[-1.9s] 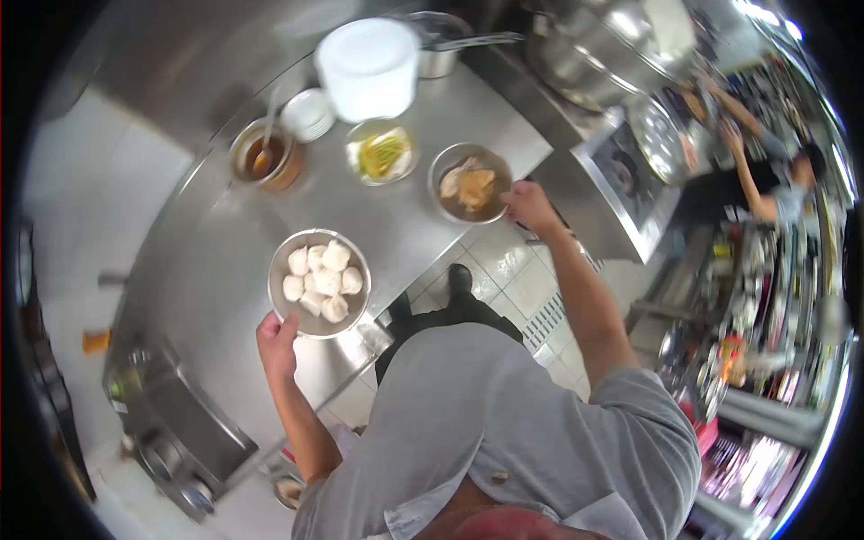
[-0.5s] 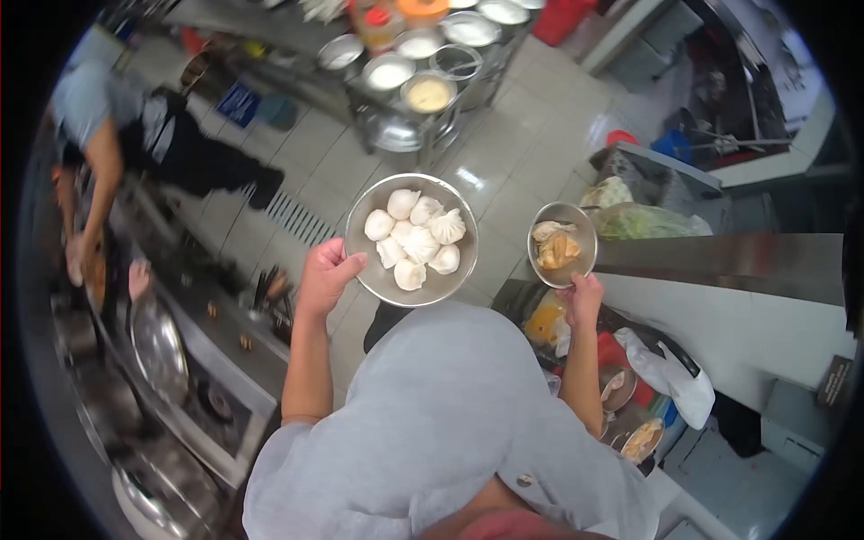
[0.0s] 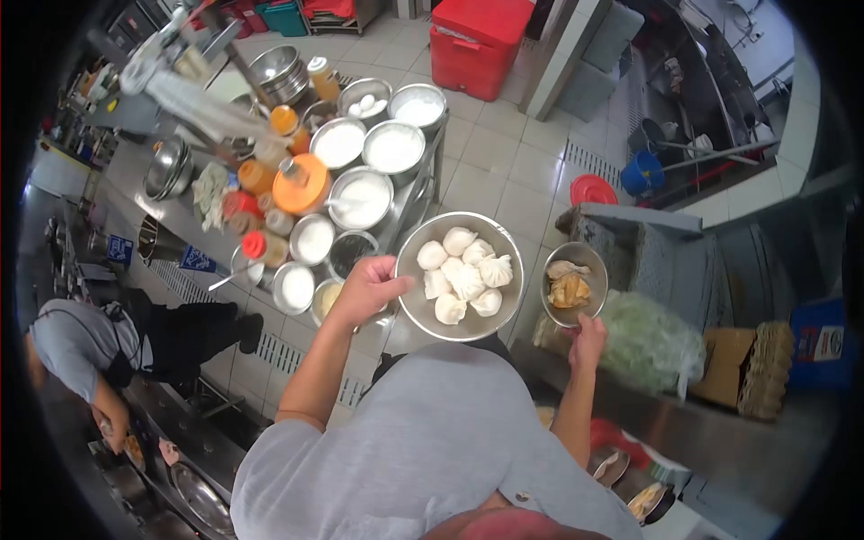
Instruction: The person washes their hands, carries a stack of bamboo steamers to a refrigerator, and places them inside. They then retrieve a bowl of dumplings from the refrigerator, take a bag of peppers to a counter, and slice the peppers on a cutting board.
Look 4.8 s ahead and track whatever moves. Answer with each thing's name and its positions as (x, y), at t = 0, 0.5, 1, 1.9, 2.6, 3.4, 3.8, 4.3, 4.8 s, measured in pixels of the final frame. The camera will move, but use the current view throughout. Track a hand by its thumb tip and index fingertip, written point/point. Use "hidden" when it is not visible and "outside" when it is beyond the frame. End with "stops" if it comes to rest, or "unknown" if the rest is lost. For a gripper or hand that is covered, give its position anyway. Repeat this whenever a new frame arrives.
steel bowl of white dumplings: (460, 275) (466, 95) (443, 17) (321, 1) (242, 25) (208, 18) (195, 26) (181, 34) (169, 42)
small steel bowl of chicken pieces: (574, 283) (537, 42) (474, 3) (283, 21) (203, 62) (178, 29) hidden hidden hidden
left hand: (411, 280)/(408, 283) (436, 105)/(436, 106) (425, 27)/(425, 30) (319, 8)/(321, 10) (240, 27)/(240, 28) (201, 25)/(201, 26) (190, 32)/(190, 32) (176, 39)/(176, 39) (165, 45)/(166, 45)
right hand: (583, 312)/(581, 305) (562, 98)/(557, 99) (499, 31)/(494, 34) (299, 8)/(297, 12) (217, 64)/(221, 66) outside (236, 23)/(239, 23) (243, 16)/(245, 17) (217, 21)/(219, 21)

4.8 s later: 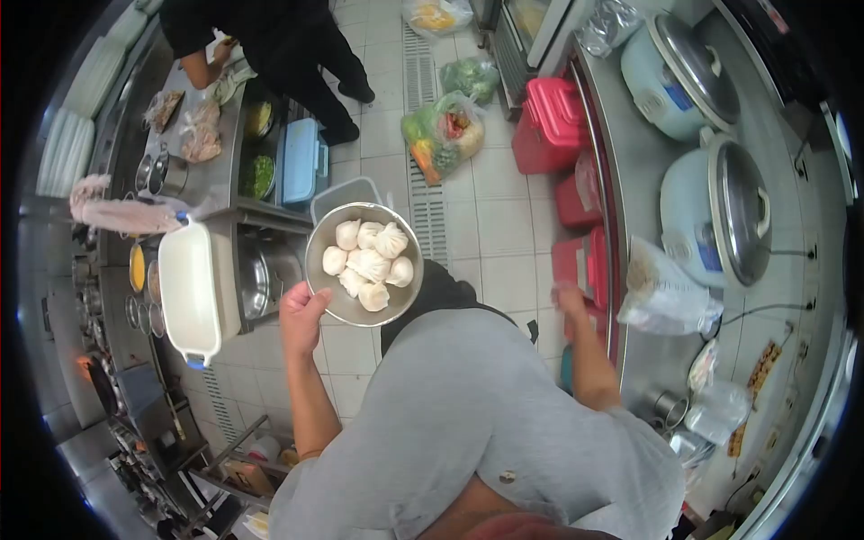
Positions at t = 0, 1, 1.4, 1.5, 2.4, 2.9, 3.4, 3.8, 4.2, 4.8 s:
steel bowl of white dumplings: (363, 263) (386, 14) outside outside outside outside outside outside outside outside
left hand: (326, 291)/(330, 282) (354, 34)/(357, 34) (367, 6)/(371, 8) outside/(374, 2) outside outside outside outside outside outside
right hand: (555, 291)/(553, 294) outside outside outside outside outside outside outside outside outside

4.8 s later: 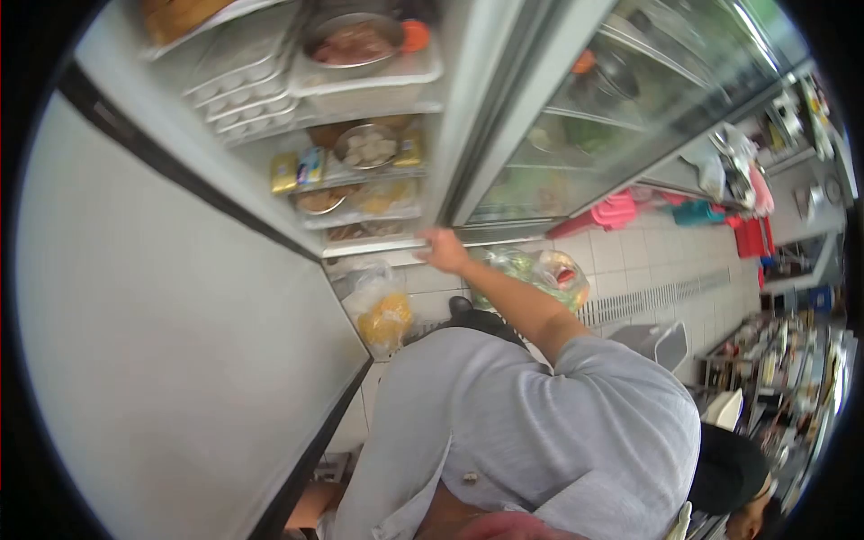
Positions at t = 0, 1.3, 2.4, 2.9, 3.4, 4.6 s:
solid gray refrigerator door: (182, 337) (562, 43) (562, 43) hidden hidden hidden
glass refrigerator door: (607, 121) (613, 65) (638, 72) (641, 208) (314, 137) (300, 131)
left hand: (219, 407)/(209, 385) (483, 87)/(471, 89) (756, 218)/(754, 194) (787, 309)/(790, 334) (725, 468)/(699, 486) (729, 443)/(670, 478)
right hand: (419, 256)/(420, 236) (703, 126)/(700, 127) (725, 193)/(724, 175) (746, 159)/(746, 145) outside outside

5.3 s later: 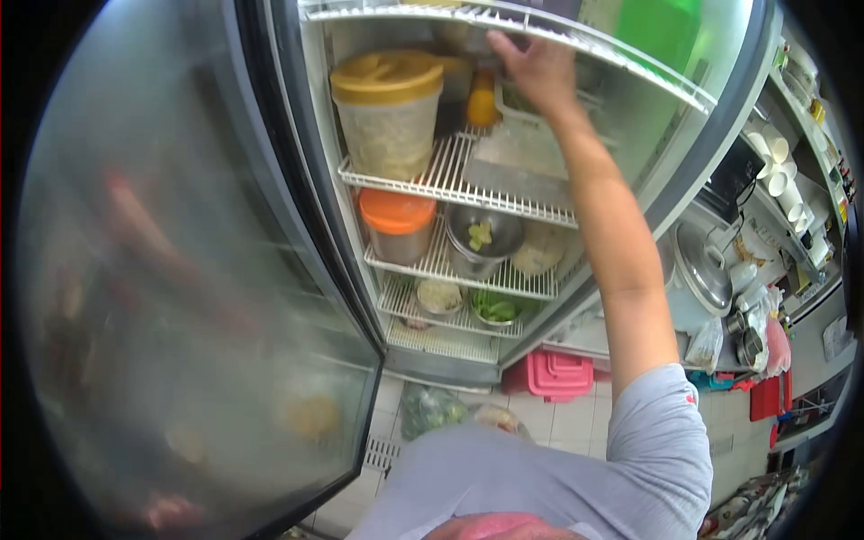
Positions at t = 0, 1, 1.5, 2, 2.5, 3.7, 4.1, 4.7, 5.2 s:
glass refrigerator door: (182, 297) (207, 276) (194, 258) (189, 264) (260, 361) hidden (463, 302) stops
steel bowl of pale sliced strips: hidden (488, 273) (486, 232) (486, 232) (486, 232) hidden hidden hidden hidden
left hand: (167, 524)/(136, 477) (169, 488)/(148, 442) (174, 477)/(158, 430) (176, 482)/(163, 434) outside/(180, 529) unknown
right hand: (493, 36)/(512, 26) (525, 303)/(537, 282) (553, 117)/(561, 113) (538, 133)/(542, 125) (555, 167)/(555, 140) unknown

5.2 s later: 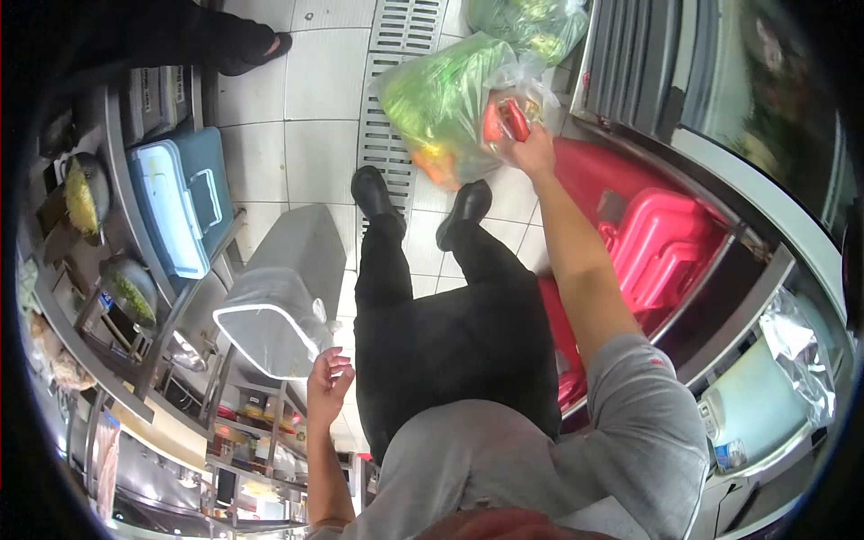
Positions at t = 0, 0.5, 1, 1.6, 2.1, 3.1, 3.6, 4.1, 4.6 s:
clear plastic bag of peppers: (508, 120) (513, 277) (390, 534) (375, 538) (351, 526) (348, 525) (329, 519) (312, 511) (304, 504)
long red chili pepper: (517, 120) (549, 296) outside outside outside outside (327, 533) (310, 526) (297, 516)
left hand: (352, 371)/(341, 353) (375, 456)/(356, 435) (411, 518)/(387, 495) (395, 532)/(390, 517) (385, 525)/(383, 517) (352, 527)/(348, 521) (331, 521)/(326, 516) (314, 514)/(310, 509) (304, 508)/(302, 503)
right hand: (509, 146)/(529, 130) (536, 300)/(545, 258) outside/(385, 527) outside/(367, 538) (347, 529)/(344, 524) (347, 527)/(343, 523) (324, 521)/(323, 517) (305, 511)/(307, 509) (293, 500)/(292, 498)

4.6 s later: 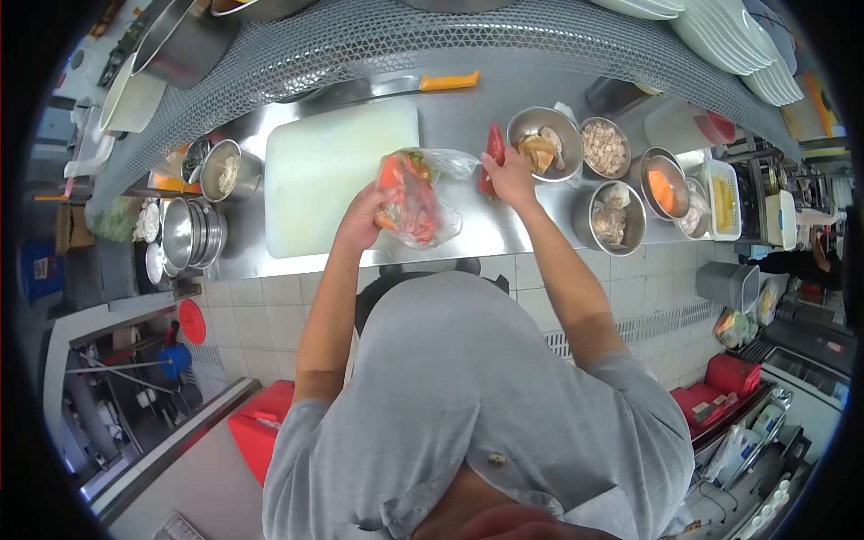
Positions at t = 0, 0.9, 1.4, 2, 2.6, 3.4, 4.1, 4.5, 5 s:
clear plastic bag of peppers: (416, 197) (446, 154) (437, 155) (439, 125) (446, 150) (429, 141) (427, 138) (422, 156) (430, 160)
left hand: (391, 189)/(398, 180) (413, 136)/(410, 129) (398, 120)/(397, 118) (413, 110)/(416, 102) (446, 121)/(434, 125) (419, 111)/(407, 119) (417, 148)/(406, 139) (396, 133)/(399, 129) (403, 147)/(402, 140)
right hand: (485, 160)/(495, 158) (443, 186)/(452, 177) (480, 148)/(482, 146) (472, 124)/(478, 125) (442, 167)/(449, 144) (477, 122)/(472, 113) (444, 145)/(458, 143) (449, 150)/(452, 142) (454, 137)/(464, 130)

